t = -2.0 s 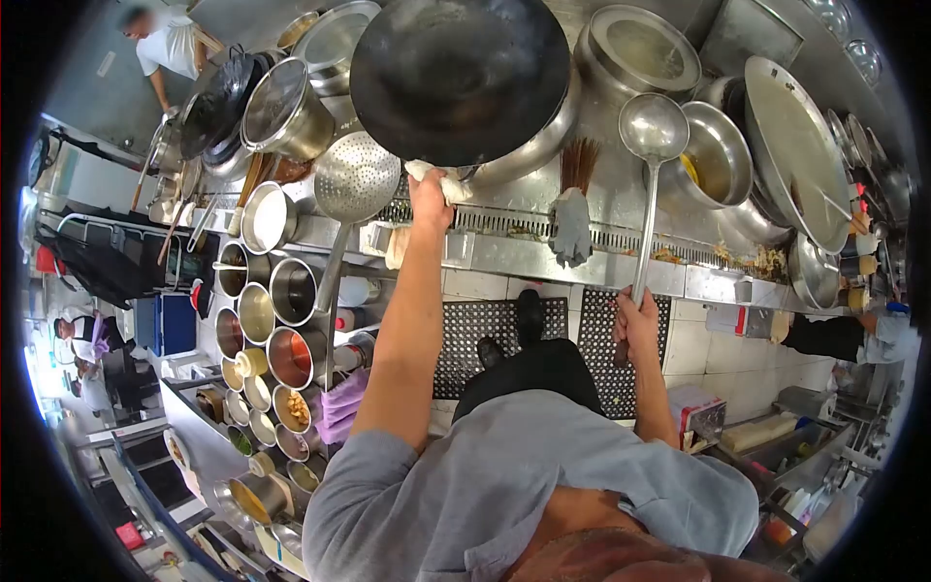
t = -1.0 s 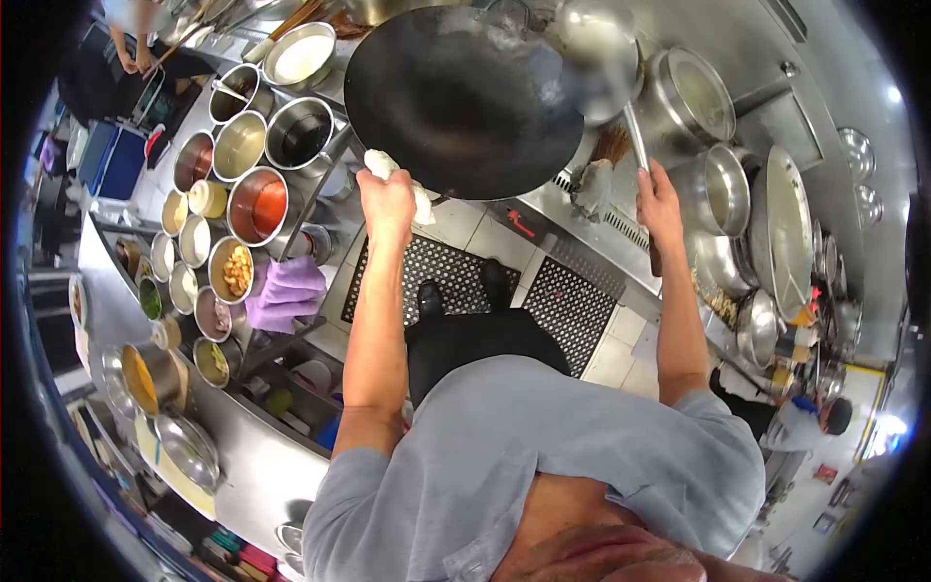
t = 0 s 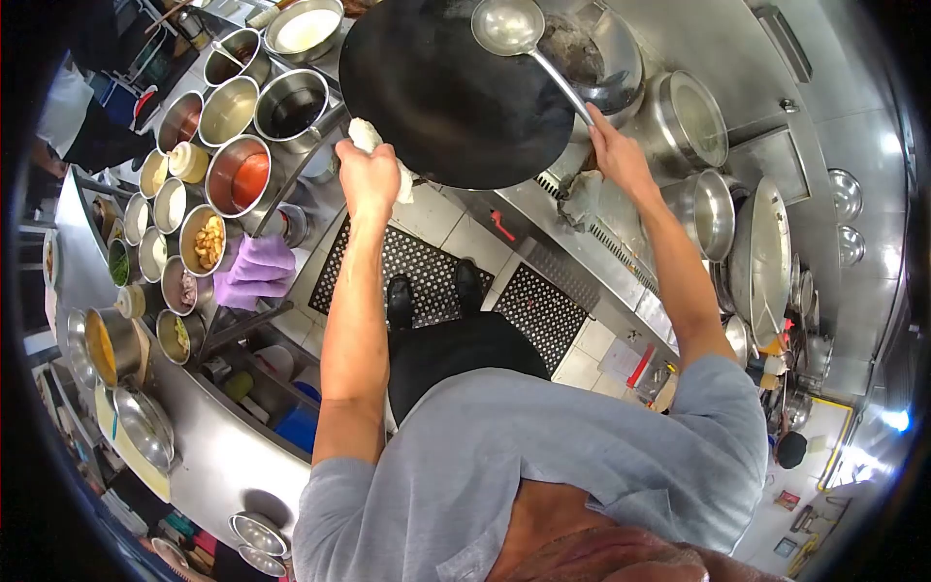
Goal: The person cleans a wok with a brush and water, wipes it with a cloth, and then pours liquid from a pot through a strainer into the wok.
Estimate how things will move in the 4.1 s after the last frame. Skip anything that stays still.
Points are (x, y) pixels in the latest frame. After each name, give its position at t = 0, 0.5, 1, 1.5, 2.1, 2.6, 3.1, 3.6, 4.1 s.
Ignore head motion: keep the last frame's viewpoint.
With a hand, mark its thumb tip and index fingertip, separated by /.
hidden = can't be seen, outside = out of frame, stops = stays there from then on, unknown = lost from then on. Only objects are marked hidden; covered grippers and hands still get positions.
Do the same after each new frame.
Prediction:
large black wok: (457, 90) (456, 91) (455, 90) (453, 90) (452, 90) (454, 88) (486, 75) (491, 69) (490, 68)
long-handled steel ladle: (551, 71) (563, 72) (553, 85) (556, 82) (564, 65) (607, 77) (622, 227) (613, 233) (612, 234)
white cloth: (378, 151) (366, 141) (365, 141) (361, 137) (359, 136) (361, 139) (395, 155) stops
left hand: (380, 147)/(359, 146) (369, 134)/(351, 129) (366, 132)/(347, 128) (360, 126)/(339, 121) (369, 129)/(349, 124) (364, 136)/(343, 130) (398, 152)/(382, 138) stops
right hand: (593, 131)/(590, 107) (602, 127)/(601, 104) (592, 133)/(589, 111) (594, 133)/(590, 110) (602, 126)/(602, 99) (629, 146)/(633, 134) (612, 266)/(619, 263) (602, 275)/(597, 274) (525, 382)/(522, 387)

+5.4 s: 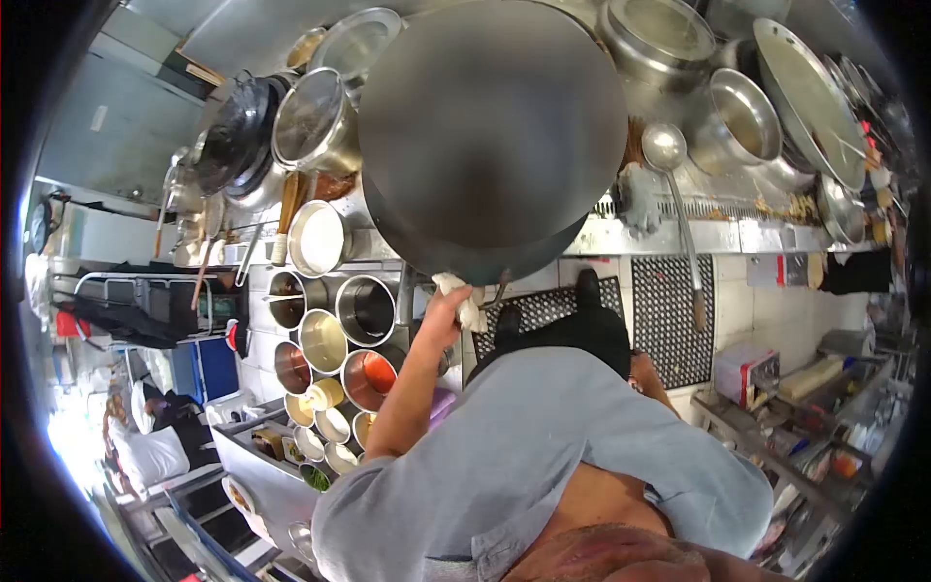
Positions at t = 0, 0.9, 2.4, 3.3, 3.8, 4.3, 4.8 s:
large black wok: (477, 172) (461, 210) (479, 200) (471, 242) (470, 242) (468, 241) (471, 232)
long-handled steel ladle: (679, 207) (679, 207) (678, 205) (665, 140) (530, 125) (547, 149) (524, 129)
white cloth: (460, 297) (450, 323) (466, 316) (432, 330) (424, 324) (423, 324) (419, 313)
left hand: (467, 289)/(469, 279) (453, 316)/(452, 304) (469, 314)/(448, 302) (434, 328)/(416, 321) (429, 325)/(413, 318) (430, 323)/(403, 316) (422, 313)/(405, 306)
right hand: (618, 367)/(619, 362) (614, 385)/(613, 378) (699, 261)/(700, 256) (700, 224)/(700, 189) (611, 165)/(596, 138) (617, 170)/(600, 150) (610, 164)/(590, 138)

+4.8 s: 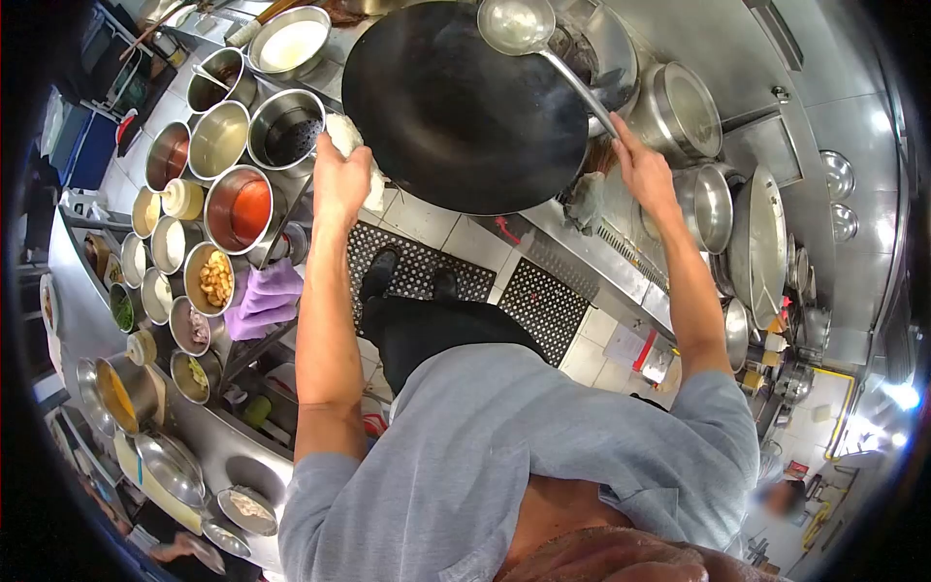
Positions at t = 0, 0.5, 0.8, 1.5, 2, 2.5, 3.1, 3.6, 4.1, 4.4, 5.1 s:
large black wok: (465, 108) (468, 108) (466, 109) (467, 110) (476, 107) (475, 107) (464, 108) (462, 107) (467, 103) (499, 96) (550, 59)
long-handled steel ladle: (566, 73) (572, 60) (566, 87) (640, 76) (656, 106) (590, 94) (598, 61) (576, 54) (658, 86) (692, 216) (722, 178)
white cloth: (354, 150) (348, 144) (345, 142) (341, 147) (348, 159) (355, 158) (337, 144) (337, 140) (360, 180) (408, 187) (453, 116)
left hand: (361, 149)/(342, 137) (353, 138)/(343, 127) (351, 137)/(341, 125) (349, 145)/(340, 136) (352, 159)/(339, 143) (364, 158)/(335, 135) (343, 141)/(325, 131) (343, 139)/(322, 125) (369, 168)/(362, 159) (417, 179)/(410, 157) (461, 116)/(448, 95)
right hand: (618, 143)/(616, 115) (624, 131)/(621, 101) (614, 141)/(609, 116) (654, 154)/(663, 130) (648, 187)/(654, 167) (616, 153)/(612, 125) (630, 140)/(632, 111) (616, 135)/(614, 107) (648, 171)/(653, 159) (620, 279)/(619, 276) (635, 260)/(639, 255)

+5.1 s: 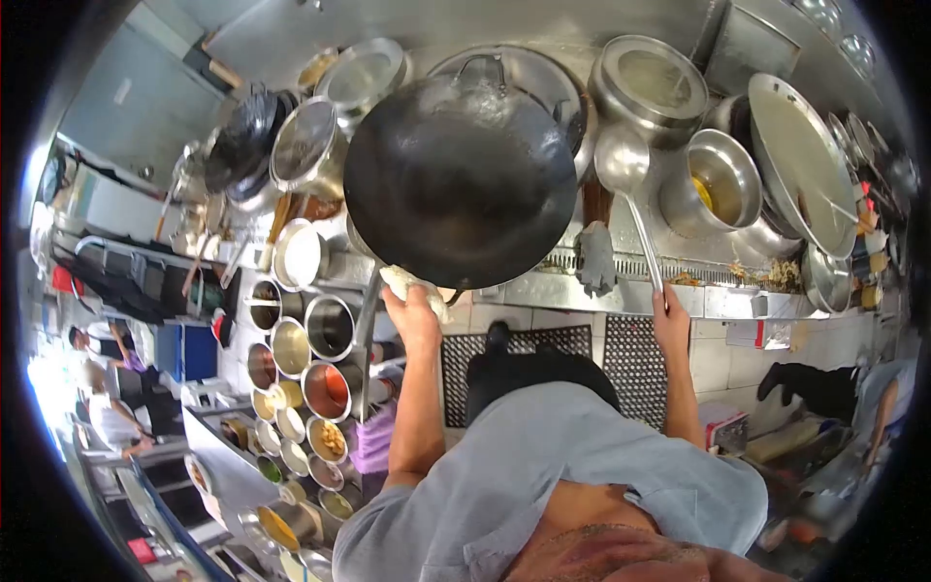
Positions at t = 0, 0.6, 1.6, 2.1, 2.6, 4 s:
large black wok: (460, 182) (421, 271) (421, 274) (419, 271) (419, 269) (413, 273)
long-handled steel ladle: (639, 223) (508, 181) (487, 175) (482, 185) (475, 162) (471, 169)
white cloth: (413, 288) (401, 361) stops
left hand: (417, 287)/(403, 272) (400, 361)/(385, 350) (393, 355)/(382, 348) (401, 355)/(391, 349) (402, 351)/(392, 345) (398, 357)/(385, 353)
right hand: (658, 295)/(664, 284) (578, 223)/(566, 198) (564, 209)/(545, 184) (556, 206)/(534, 185) (558, 194)/(541, 168) (550, 197)/(530, 175)

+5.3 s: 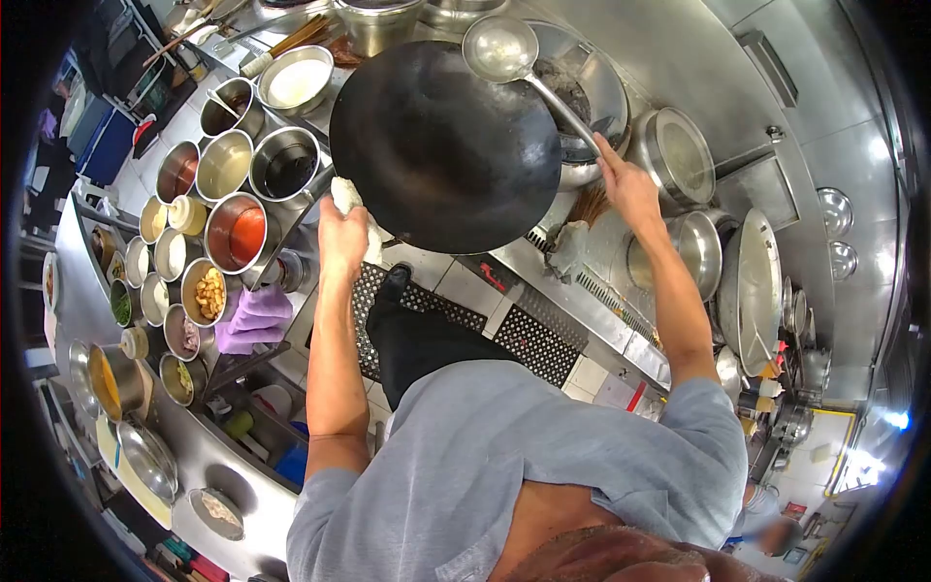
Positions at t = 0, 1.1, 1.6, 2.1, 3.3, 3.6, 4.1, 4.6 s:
large black wok: (445, 147) (445, 149) (446, 150) (487, 123) (551, 84) stops
long-handled steel ladle: (548, 95) (549, 122) (595, 117) (619, 264) (613, 264) (616, 261) (699, 201) (710, 171)
white cloth: (354, 208) (348, 208) (345, 212) (401, 197) (459, 147) (434, 192) stops
left hand: (358, 209)/(347, 200) (351, 203)/(343, 193) (351, 208)/(349, 197) (413, 192)/(404, 174) (473, 126)/(464, 119) (421, 206)/(448, 180) (510, 158)/(516, 132) (544, 135)/(542, 133)
right hand: (601, 163)/(599, 136) (600, 180)/(596, 153) (614, 187)/(620, 161) (598, 310)/(614, 295) (597, 322)/(623, 326) (591, 326)/(598, 322) (653, 257)/(658, 260) (710, 186)/(710, 197)

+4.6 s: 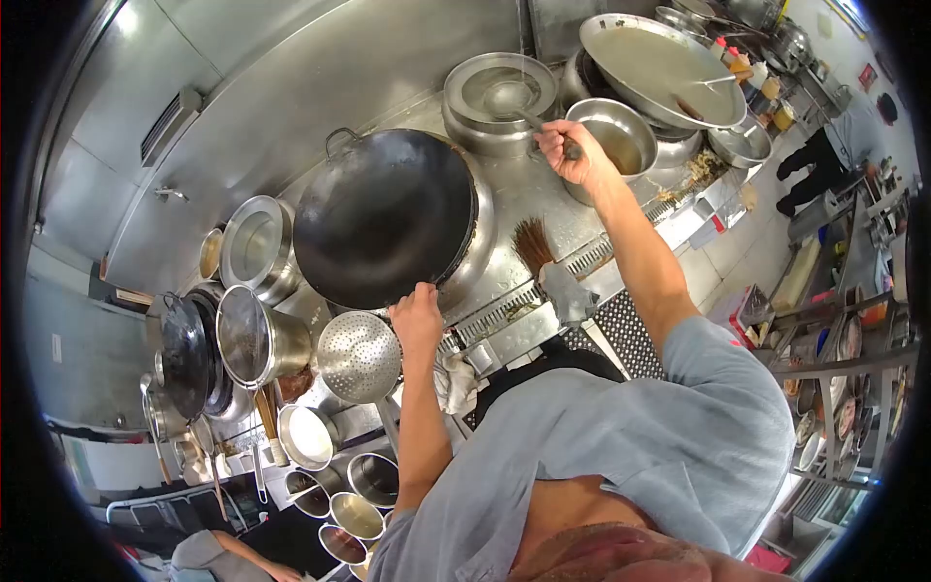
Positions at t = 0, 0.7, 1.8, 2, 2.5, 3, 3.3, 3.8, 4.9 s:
long-handled steel ladle: (529, 118) (458, 230) (549, 97) (508, 62) (542, 101) (501, 105) (463, 143) hidden (560, 210)
left hand: (434, 293)/(431, 293) (405, 236)/(405, 245) (342, 311)/(339, 295) (417, 443)/(419, 447) (547, 497)/(546, 499) (611, 426)/(604, 424) (636, 414)/(628, 417) (643, 420)/(636, 423) (577, 503)/(574, 501)
right hand: (546, 126)/(558, 132) (519, 297)/(497, 289) (557, 115)/(559, 115) (522, 68)/(523, 73) (558, 92)/(555, 97) (548, 95)/(523, 113) (527, 118)/(502, 130) (546, 81)/(556, 86) (573, 270)/(579, 243)

